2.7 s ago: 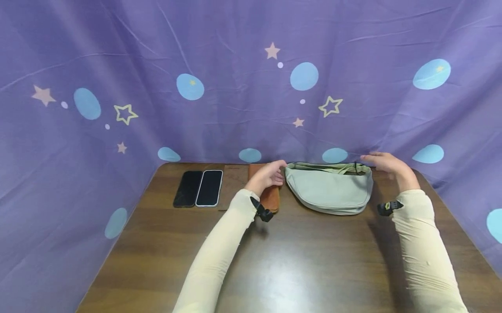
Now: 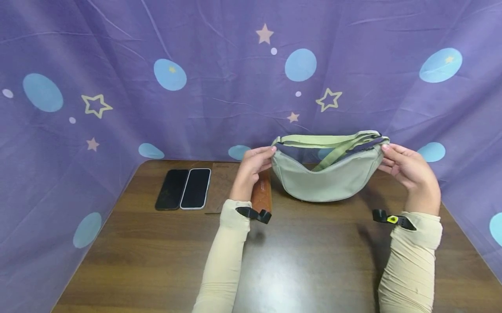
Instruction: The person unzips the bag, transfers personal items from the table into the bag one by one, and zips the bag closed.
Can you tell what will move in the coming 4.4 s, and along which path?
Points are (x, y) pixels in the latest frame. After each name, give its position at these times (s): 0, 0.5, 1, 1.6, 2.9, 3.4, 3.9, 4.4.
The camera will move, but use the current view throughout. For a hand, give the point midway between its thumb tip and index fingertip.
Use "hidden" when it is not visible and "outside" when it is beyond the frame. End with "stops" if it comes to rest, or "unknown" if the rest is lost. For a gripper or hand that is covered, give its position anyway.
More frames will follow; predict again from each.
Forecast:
light green crossbody bag: (327, 175) (324, 177) (324, 180) (321, 181) (322, 176) (320, 171) (291, 168) (293, 169)
left hand: (270, 149) (265, 148) (265, 151) (264, 154) (297, 157) (312, 156) (304, 153) (311, 159)

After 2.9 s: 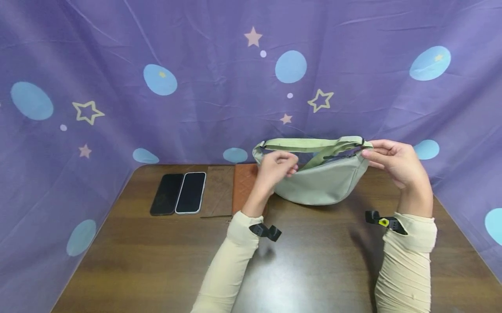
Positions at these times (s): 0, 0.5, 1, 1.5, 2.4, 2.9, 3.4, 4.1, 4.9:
light green crossbody bag: (315, 177) (313, 172) (284, 169) (286, 170) (294, 171) stops
left hand: (290, 158) (304, 157) (296, 154) (303, 161) (315, 169) (309, 168) (302, 166) (300, 164) (299, 161)
right hand: (357, 150) (345, 138) (326, 141) (330, 146) (340, 161) (341, 161) (342, 161) (342, 158) (341, 156)

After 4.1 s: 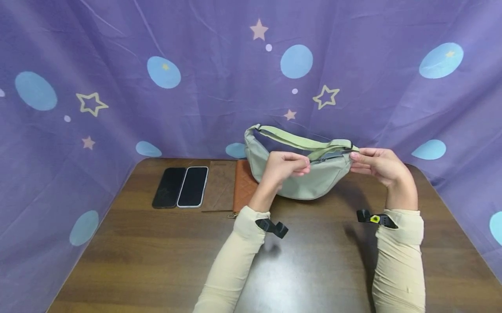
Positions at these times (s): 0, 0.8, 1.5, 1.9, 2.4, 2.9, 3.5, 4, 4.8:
light green crossbody bag: (297, 169) (297, 169) (295, 168) (295, 168) (299, 169) (300, 170) (299, 168) (306, 172) (308, 167)
left hand: (303, 161) (302, 158) (300, 156) (296, 154) (290, 154) (285, 154) (283, 157) (276, 154) (265, 151)
right hand: (346, 156) (345, 154) (343, 153) (344, 152) (348, 150) (349, 149) (347, 147) (356, 144) (360, 143)

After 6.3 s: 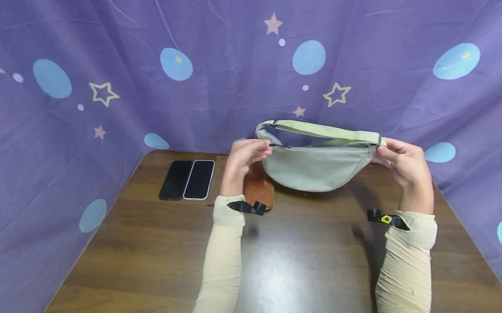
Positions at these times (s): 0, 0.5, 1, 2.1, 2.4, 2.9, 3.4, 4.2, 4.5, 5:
light green crossbody bag: (317, 163) (319, 161) (326, 164) (327, 165) (327, 166) (329, 169) (329, 168) (328, 167) (320, 168) (315, 166)
left hand: (262, 144) (261, 143) (257, 142) (244, 143) (246, 145) (258, 146) (296, 148) (293, 170) (295, 168) (302, 164)
right hand: (370, 144) (376, 142) (383, 142) (387, 144) (386, 144) (383, 140) (379, 136) (364, 126) (362, 125) (311, 157)

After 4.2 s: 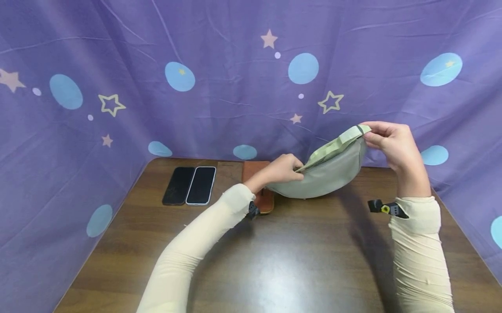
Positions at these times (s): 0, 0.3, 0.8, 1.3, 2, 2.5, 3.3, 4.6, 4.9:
light green crossbody bag: (323, 170) (316, 171) (312, 170) (307, 170) (301, 173) (297, 172) (307, 175) (312, 192) (313, 192)
left hand: (291, 174) (293, 171) (299, 168) (301, 169) (300, 169) (288, 168) (281, 181) (274, 176) (270, 171)
right hand: (356, 131) (354, 130) (308, 161) (306, 162) (302, 166) (304, 166) (324, 155) (302, 175) (305, 175)

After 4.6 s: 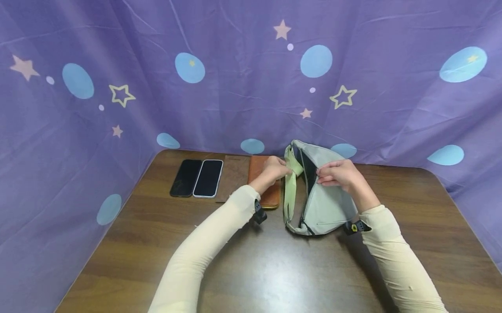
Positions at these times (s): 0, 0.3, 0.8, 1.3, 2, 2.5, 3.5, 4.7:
left hand: (282, 172) (278, 167) (260, 162) (249, 161) (244, 164) (222, 158) (186, 163) (186, 169)

